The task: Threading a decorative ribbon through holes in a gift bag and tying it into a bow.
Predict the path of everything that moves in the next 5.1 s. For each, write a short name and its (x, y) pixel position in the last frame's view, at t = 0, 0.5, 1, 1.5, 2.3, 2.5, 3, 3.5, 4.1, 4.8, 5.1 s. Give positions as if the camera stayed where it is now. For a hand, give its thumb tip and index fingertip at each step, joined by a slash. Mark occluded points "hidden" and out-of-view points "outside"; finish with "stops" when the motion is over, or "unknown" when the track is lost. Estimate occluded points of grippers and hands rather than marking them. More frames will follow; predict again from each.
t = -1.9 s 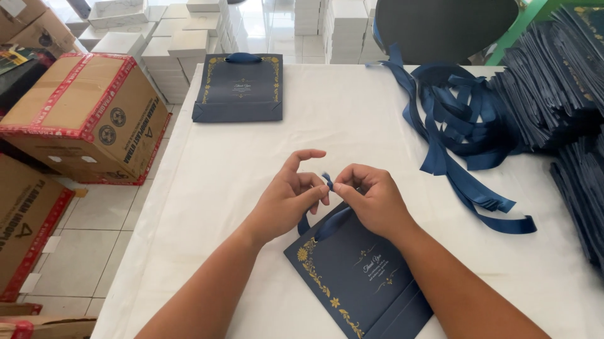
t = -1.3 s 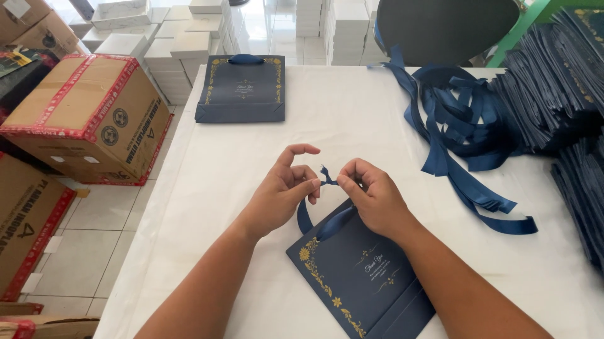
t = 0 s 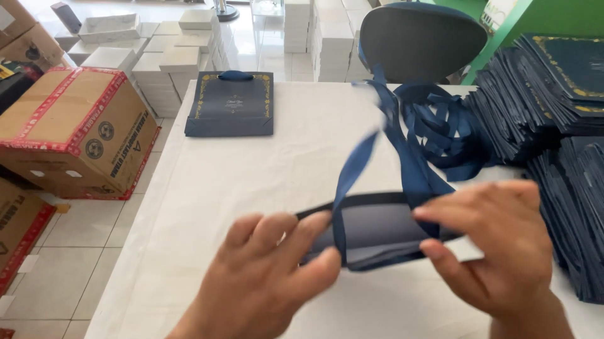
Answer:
navy gift bag with gold floral border: (368, 231) (393, 272) (392, 289) (364, 278) (377, 235) (376, 250) (351, 248) (334, 253) (341, 264) (347, 265) (347, 265)
blue satin ribbon: (355, 165) (369, 261) (384, 290) (383, 257) (383, 222) (370, 189) (356, 180) hidden hidden hidden hidden
blue satin ribbon: hidden hidden hidden hidden hidden hidden hidden hidden hidden (424, 147) (466, 131)
left hand: (300, 263)/(325, 261) (351, 299)/(357, 329) (369, 315)/outside (371, 338)/outside (353, 270)/(324, 240) (320, 194)/(296, 161) (309, 206)/(289, 173) (323, 216)/(334, 208) (355, 282)/(368, 217) (369, 285)/(371, 228) (372, 272)/(375, 217)
right hand: (424, 239)/(418, 215) (397, 336)/(419, 303) (425, 258)/(388, 269) (367, 298)/(393, 323) (460, 230)/(451, 222) (441, 191)/(429, 191) (410, 207)/(397, 186) (334, 220)/(332, 176) (393, 183)/(388, 192) (422, 162)/(422, 168) (506, 148)/(498, 133)

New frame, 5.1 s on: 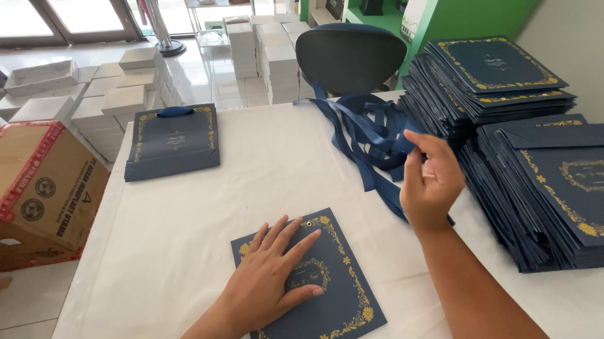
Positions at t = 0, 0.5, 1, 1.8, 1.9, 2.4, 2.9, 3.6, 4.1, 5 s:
blue satin ribbon: (382, 137) (343, 213) (378, 224) (380, 235) (380, 236) (382, 235) (384, 240) (385, 240) (388, 244) (383, 243)
left hand: (324, 288)/(320, 231) (302, 243)/(290, 208) (289, 226)/(286, 224) (280, 235)/(287, 236) (280, 236)/(287, 236) (285, 234)/(284, 223) (287, 236)/(288, 236) (285, 236)/(287, 241) (285, 237)/(287, 236) (284, 232)/(289, 242)
right hand: (419, 147)/(408, 135) (311, 226)/(311, 230) (297, 223)/(297, 224) (292, 237)/(291, 239) stops

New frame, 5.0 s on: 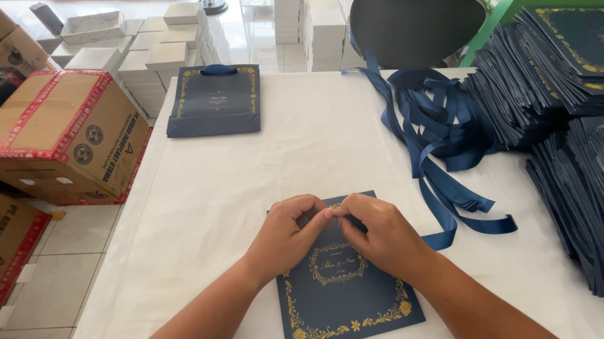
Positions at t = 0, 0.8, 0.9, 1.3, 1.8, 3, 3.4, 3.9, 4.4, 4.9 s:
blue satin ribbon: (442, 237) (440, 232) (440, 233) (447, 238) (444, 235) (452, 251) stops
left hand: (330, 210)/(333, 221) (330, 214)/(331, 218) (332, 213)/(330, 218) (331, 213)/(330, 215) (330, 216)/(328, 219) (324, 225)/(309, 220) (324, 212)/(347, 204) (333, 214)/(348, 209) (336, 222)/(346, 226) (334, 223)/(343, 226)
right hand: (339, 217)/(337, 219) (341, 214)/(337, 217) (343, 215)/(339, 216) (343, 216)/(341, 220) (340, 214)/(339, 215) (346, 205)/(348, 209) (356, 204)/(358, 208) (348, 212)/(351, 216) (348, 228)/(352, 232) (344, 228)/(354, 235)

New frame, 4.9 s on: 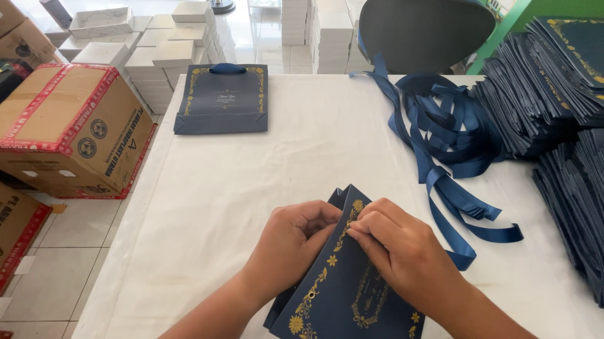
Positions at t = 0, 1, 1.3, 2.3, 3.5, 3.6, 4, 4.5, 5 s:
navy gift bag with gold floral border: (351, 278) (355, 281) (361, 282) (349, 298) (335, 300) (332, 297) (338, 296) (333, 301) (337, 266)
blue satin ribbon: (462, 256) (464, 259) (453, 236) (359, 282) (354, 245) (352, 241) (356, 250) (354, 245) (351, 217)
left hand: (342, 226)/(352, 230) (332, 230)/(330, 236) (323, 243)/(324, 245) (326, 226)/(338, 210) (284, 174)/(282, 172) (279, 172)/(278, 173) (307, 226)/(339, 214) (301, 204)/(307, 210) (316, 227)/(305, 203)
right hand: (353, 231)/(362, 239) (352, 237)/(349, 229) (373, 220)/(341, 207) (359, 225)/(350, 219) (357, 224)/(343, 222) (358, 219)/(342, 217) (351, 219)/(332, 208) (353, 225)/(339, 218) (367, 237)/(369, 198)

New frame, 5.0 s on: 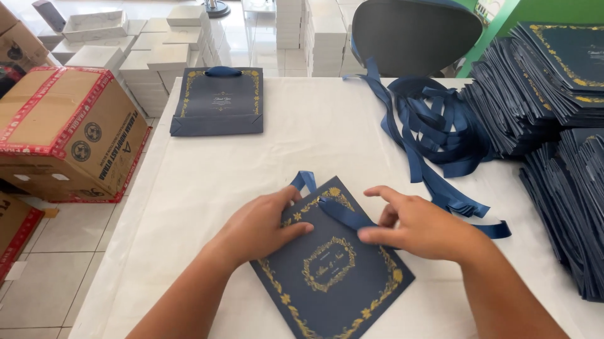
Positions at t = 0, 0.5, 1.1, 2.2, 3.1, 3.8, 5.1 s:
navy gift bag with gold floral border: (331, 264) (350, 269) stops
blue satin ribbon: (344, 216) (346, 252) (345, 211) (336, 213) (334, 201) (330, 185) (328, 183)
left hand: (311, 226)/(300, 203) (315, 208)/(316, 187) (314, 198)/(327, 199) (323, 222)/(325, 211) (313, 211)/(329, 209) (331, 223)/(328, 237) (328, 217)/(315, 245)
right hand: (360, 235)/(362, 197) (366, 267)/(343, 269) (373, 219)/(396, 230) (339, 232)/(351, 246) (343, 218)/(341, 222) (338, 225)/(340, 232) (335, 227)/(340, 232)

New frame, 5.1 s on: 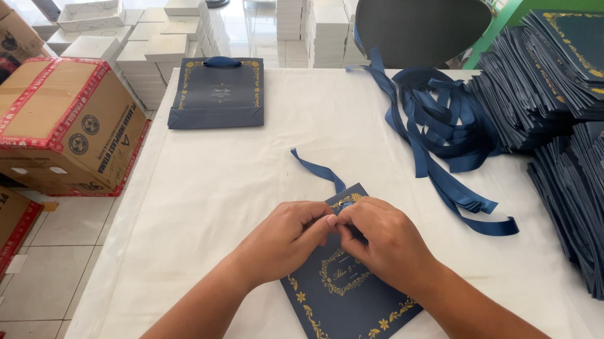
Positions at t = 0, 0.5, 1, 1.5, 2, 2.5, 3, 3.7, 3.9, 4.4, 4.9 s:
navy gift bag with gold floral border: (350, 267) (350, 267) (350, 267) (350, 267) (350, 267) (350, 267) (359, 262) (367, 263) stops
blue satin ribbon: (332, 179) (335, 178) (332, 178) (333, 179) (333, 177) (352, 229) (338, 175) (333, 174) stops
left hand: (332, 214)/(318, 243) (327, 220)/(327, 230) (327, 219)/(324, 229) (326, 222)/(319, 232) (318, 222)/(315, 234) (304, 233)/(288, 213) (315, 226)/(309, 225) (315, 232)/(329, 229) (316, 232)/(328, 231) (316, 230)/(330, 230) (317, 228)/(328, 226)
right hand: (339, 224)/(344, 229) (342, 223)/(344, 225) (340, 223)/(343, 229) (338, 226)/(339, 234) (334, 221)/(336, 231) (342, 218)/(343, 230) (331, 231)/(332, 235) (338, 235)/(342, 239) (339, 235)/(341, 237) (335, 234)/(341, 237) (332, 232)/(344, 242)

